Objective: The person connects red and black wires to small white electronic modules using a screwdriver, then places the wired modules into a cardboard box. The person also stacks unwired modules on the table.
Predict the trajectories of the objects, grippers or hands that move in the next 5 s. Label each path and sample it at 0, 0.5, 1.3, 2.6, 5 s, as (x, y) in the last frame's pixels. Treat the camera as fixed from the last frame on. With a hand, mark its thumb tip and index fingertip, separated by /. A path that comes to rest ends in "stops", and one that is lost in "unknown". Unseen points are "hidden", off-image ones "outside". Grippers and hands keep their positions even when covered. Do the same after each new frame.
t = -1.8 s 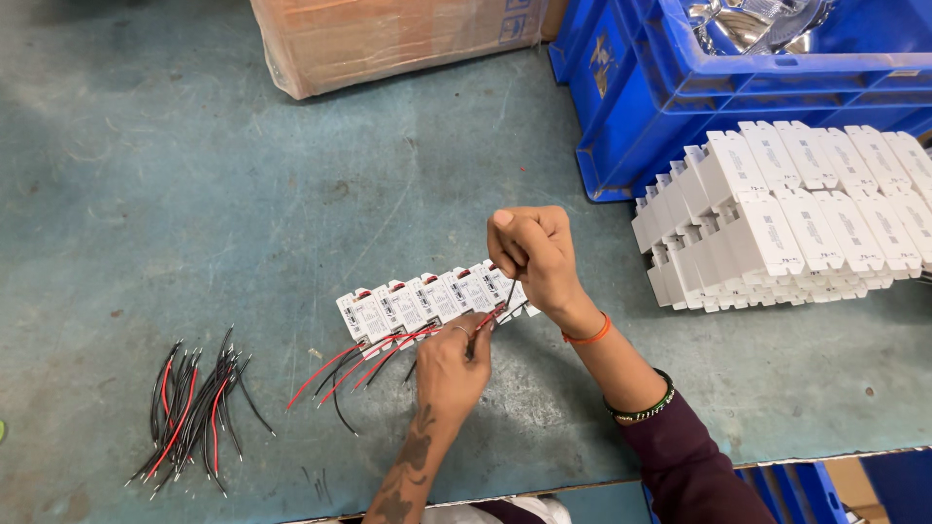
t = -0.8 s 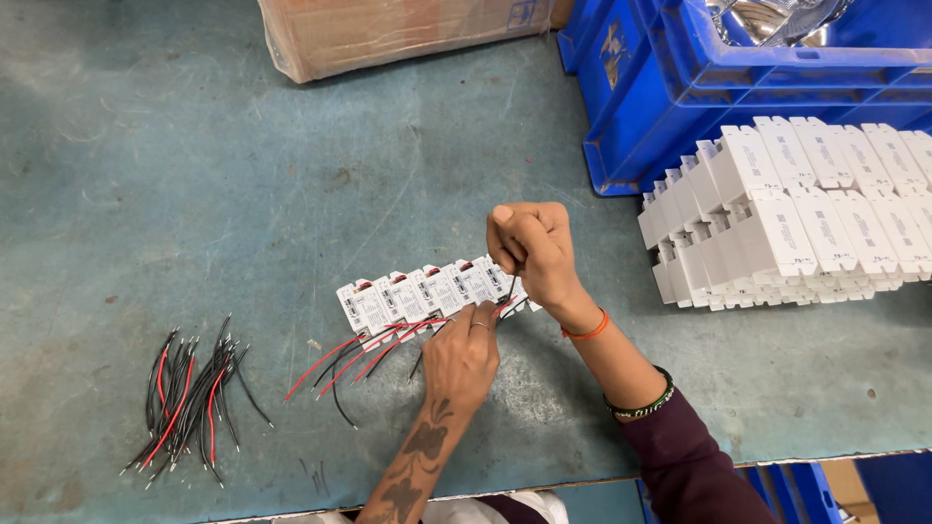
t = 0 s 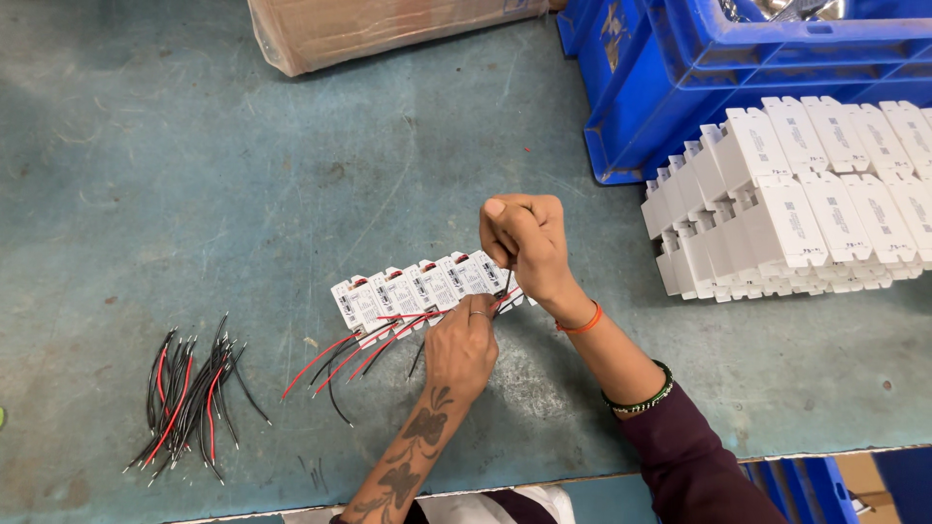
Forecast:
green-handled screwdriver: (513, 265) (528, 259) (576, 256) (565, 260) hidden
row of wired white modules: (428, 291) (439, 288) (448, 282) (443, 287) (434, 292)
left hand: (486, 313)/(489, 303) (444, 324)/(444, 314) (525, 307)/(522, 303) (520, 316)/(521, 298) outside
right hand: (497, 205)/(524, 249) (521, 194)/(545, 245) (581, 195)/(596, 245) (566, 208)/(581, 255) (473, 243)/(494, 247)

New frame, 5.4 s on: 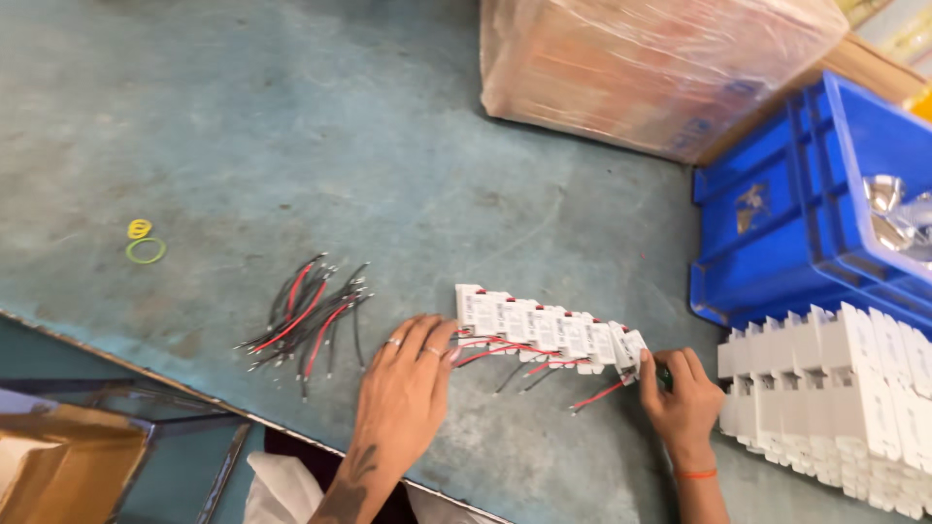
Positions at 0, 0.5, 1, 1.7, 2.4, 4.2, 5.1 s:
green-handled screwdriver: (664, 378) (608, 400) (601, 410) (576, 402) (572, 404) hidden (620, 406)
row of wired white modules: (546, 330) (550, 331) (549, 332) (547, 336) (557, 327) outside hidden
left hand: (452, 360)/(450, 324) (507, 370)/(506, 334) (528, 374)/(510, 330) (572, 400)/(551, 343) (567, 390)/(571, 365) outside unknown
right hand: (648, 353)/(654, 364) (591, 386)/(605, 357) (579, 403)/(601, 357) (584, 381)/(587, 364) (600, 393)/(605, 339) unknown

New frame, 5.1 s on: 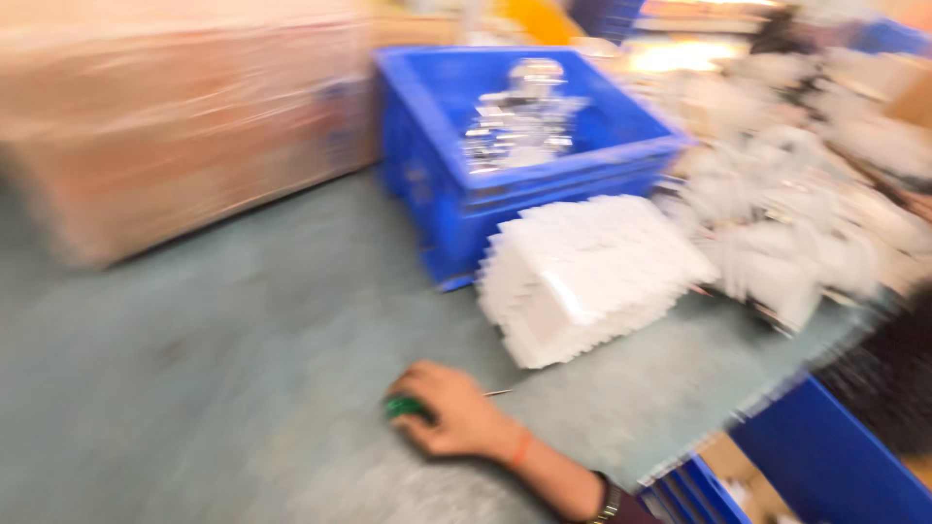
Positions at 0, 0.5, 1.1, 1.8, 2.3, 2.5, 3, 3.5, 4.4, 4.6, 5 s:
green-handled screwdriver: (419, 403) (379, 428) (418, 428) (445, 428) (338, 421) (286, 417) (123, 406) (139, 400) stops
stack of white modules: (604, 294) (604, 294) (604, 294) (536, 283) (495, 264) (524, 278) (566, 294) (567, 285) (570, 295) (566, 311) (548, 343)
row of unwired white modules: (629, 271) (629, 271) (629, 271) (629, 271) (629, 271) (629, 271) (629, 271) (580, 267) (575, 275) (574, 290) (557, 323)
right hand: (399, 426)/(393, 397) (386, 414)/(383, 392) (683, 237)/(679, 232) (618, 279)/(603, 279) (597, 261)/(580, 262) (619, 281)/(610, 276) (634, 297)/(622, 296) (642, 285)/(620, 279) (643, 294)/(619, 288) (645, 311)/(619, 306) (633, 348)/(613, 348)

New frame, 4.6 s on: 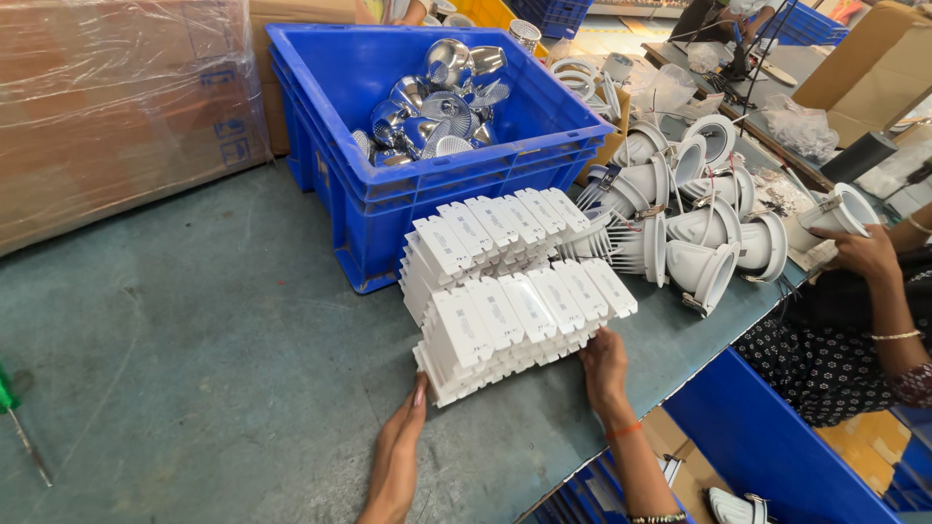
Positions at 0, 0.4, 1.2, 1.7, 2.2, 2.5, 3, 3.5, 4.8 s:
stack of white modules: (518, 329) (496, 362) (348, 378) (230, 349) (198, 330) (183, 339) stops
row of unwired white modules: (533, 304) (509, 342) (352, 347) (241, 309) (214, 281) (211, 282) (180, 294) (170, 299) (259, 485)
left hand: (417, 391)/(419, 375) (386, 436)/(388, 409) (201, 492)/(218, 450) (91, 463)/(106, 433) (62, 443)/(78, 414) outside/(34, 419) outside outside outside
right hand: (607, 330)/(582, 321) (591, 368)/(571, 366) (464, 373)/(448, 358) (367, 329)/(361, 348) (339, 304)/(336, 321) (364, 283)/(344, 269) (289, 234)/(290, 234) (250, 242)/(301, 264) (349, 386)/(357, 385)

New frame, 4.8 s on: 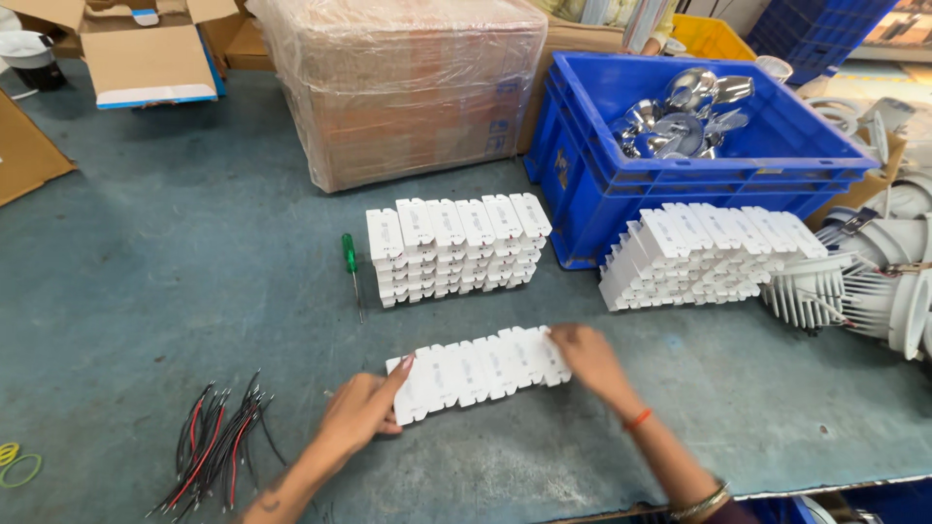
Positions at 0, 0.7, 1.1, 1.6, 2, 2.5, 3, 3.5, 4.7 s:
row of unwired white modules: (478, 371) (473, 368) (488, 335) (494, 373) (461, 362) (426, 366) stops
bunch of black wires: (216, 448) (216, 448) (216, 448) (216, 448) (216, 448) (194, 446) (158, 449) (131, 466) (167, 484)
left hand: (405, 357)/(402, 406) (408, 357)/(387, 409) (416, 397)/(400, 349) (427, 434)/(407, 383) (395, 418)/(364, 367) (184, 441)/(177, 434) (170, 438)/(163, 436) (113, 458)/(118, 451) (146, 439)/(139, 429)
right hand: (558, 323)/(557, 329) (550, 319)/(556, 337) (586, 331)/(575, 312) (566, 369)/(574, 342) (523, 368)/(531, 330) (476, 357)/(473, 326) (229, 458)/(201, 454) (225, 433)/(194, 430) (220, 465)/(189, 451)

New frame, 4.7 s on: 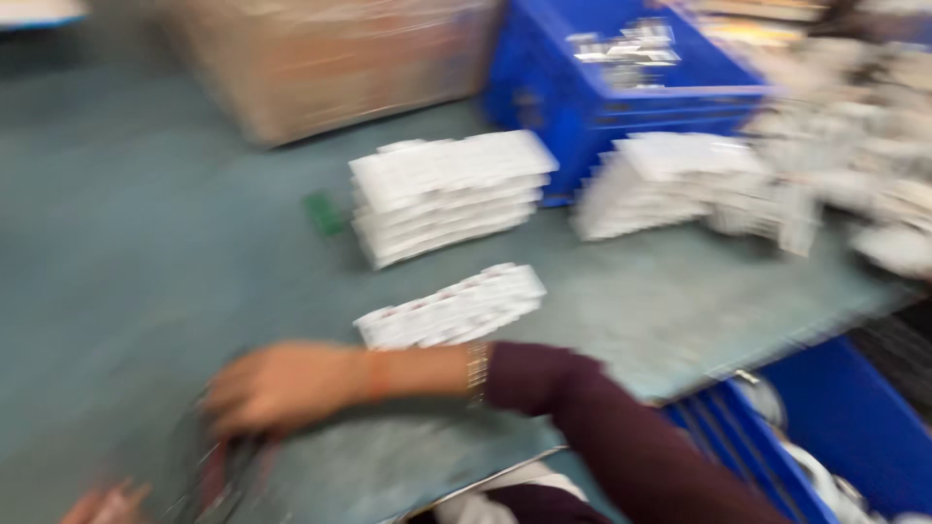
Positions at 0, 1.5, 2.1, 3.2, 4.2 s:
single red wire: hidden (197, 410) (145, 473) (340, 365) (331, 405)
pair of red wires: (218, 466) (265, 378) (295, 377) (350, 358) (337, 397)
bunch of black wires: (226, 473) (205, 431) (205, 431) (205, 431) (221, 385)
left hand: (169, 433)/(154, 424) (205, 423)/(205, 416) (185, 456)/(176, 461) (345, 379)/(333, 356) (220, 388)/(197, 392)
right hand: (260, 446)/(220, 437) (294, 380)/(298, 386) (312, 385)/(315, 393) (375, 340)/(374, 334) (388, 349)/(388, 343)

